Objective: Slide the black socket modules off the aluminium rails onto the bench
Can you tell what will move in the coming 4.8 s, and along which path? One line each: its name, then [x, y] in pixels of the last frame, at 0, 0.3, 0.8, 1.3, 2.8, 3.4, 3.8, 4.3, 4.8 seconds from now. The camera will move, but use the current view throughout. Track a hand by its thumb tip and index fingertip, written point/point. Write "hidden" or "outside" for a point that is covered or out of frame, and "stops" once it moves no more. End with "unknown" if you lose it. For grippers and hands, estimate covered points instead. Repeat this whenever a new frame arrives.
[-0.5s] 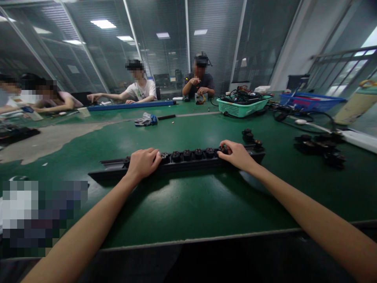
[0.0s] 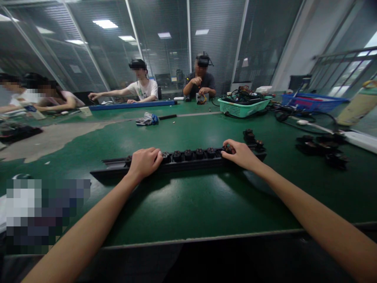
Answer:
black socket module: [228, 149] [227, 150] [228, 149] [231, 149] [235, 147] [240, 147] [245, 146] [244, 146] [252, 146]
right hand: [222, 152]/[224, 150] [221, 153]/[225, 150] [221, 151]/[225, 149] [224, 151]/[227, 149] [229, 151]/[232, 150] [233, 150]/[237, 149] [238, 150]/[241, 148] [238, 150]/[240, 148] [244, 149]/[248, 146]

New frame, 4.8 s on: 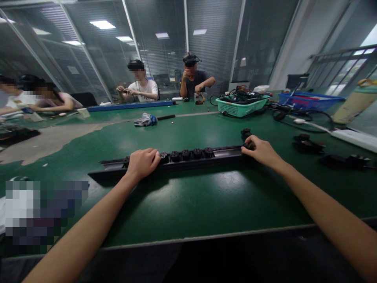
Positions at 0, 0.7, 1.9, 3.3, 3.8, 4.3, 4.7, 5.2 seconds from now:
black socket module: [209, 153] [209, 153] [209, 153] [211, 151] [215, 150] [218, 149] [219, 149] [224, 149]

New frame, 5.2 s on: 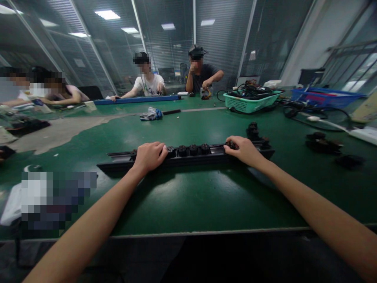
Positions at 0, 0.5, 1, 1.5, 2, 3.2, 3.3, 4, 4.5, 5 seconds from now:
black socket module: [232, 145] [237, 143] [243, 142] [244, 142] [247, 142] [249, 143] [250, 143] [254, 142] [258, 142] [264, 140]
right hand: [224, 147]/[226, 147] [230, 146]/[232, 145] [235, 146]/[239, 145] [235, 146]/[240, 145] [239, 146]/[243, 144] [239, 145]/[244, 143] [240, 145]/[244, 143] [245, 145]/[249, 143] [249, 145]/[252, 143] [253, 144]/[258, 142]

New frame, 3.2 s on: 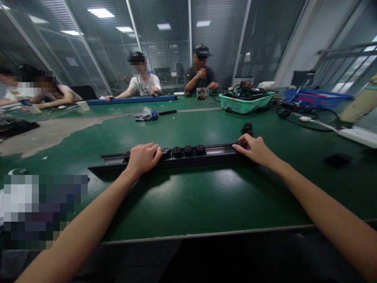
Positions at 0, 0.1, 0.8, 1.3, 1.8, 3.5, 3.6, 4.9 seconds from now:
black socket module: [243, 144] [244, 144] [248, 143] [252, 143] [257, 142] [275, 148] [274, 153] [274, 153]
right hand: [234, 146]/[239, 144] [235, 146]/[239, 144] [240, 146]/[244, 144] [243, 146]/[247, 143] [248, 145]/[253, 143] [263, 144]/[273, 145] [267, 139]/[275, 141] [196, 153]/[201, 148]

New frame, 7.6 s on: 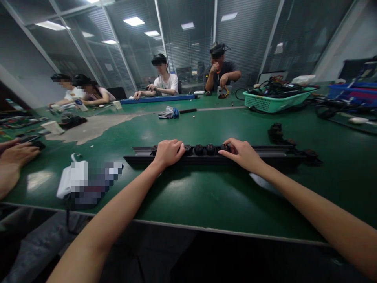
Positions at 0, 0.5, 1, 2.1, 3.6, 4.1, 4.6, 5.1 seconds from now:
black socket module: [226, 148] [231, 147] [238, 148] [244, 146] [250, 147] [255, 146] [259, 146] [260, 146]
right hand: [220, 151]/[224, 150] [224, 150]/[227, 150] [231, 151]/[235, 148] [236, 149]/[239, 148] [243, 147]/[249, 148] [247, 148]/[251, 148] [252, 147]/[258, 147] [252, 148]/[258, 146]

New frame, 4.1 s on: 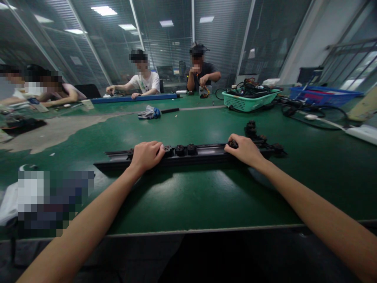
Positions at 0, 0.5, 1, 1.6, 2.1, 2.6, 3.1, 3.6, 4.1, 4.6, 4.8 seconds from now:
black socket module: [233, 144] [236, 144] [237, 144] [248, 142] [280, 139] hidden hidden hidden hidden hidden hidden
bunch of black socket modules: [253, 132] [253, 132] [253, 132] [253, 132] [253, 132] [253, 132] [246, 131] [306, 141] hidden hidden hidden
right hand: [226, 146]/[229, 146] [230, 145]/[235, 145] [230, 146]/[235, 144] [241, 145]/[245, 144] [272, 141]/[276, 140] unknown

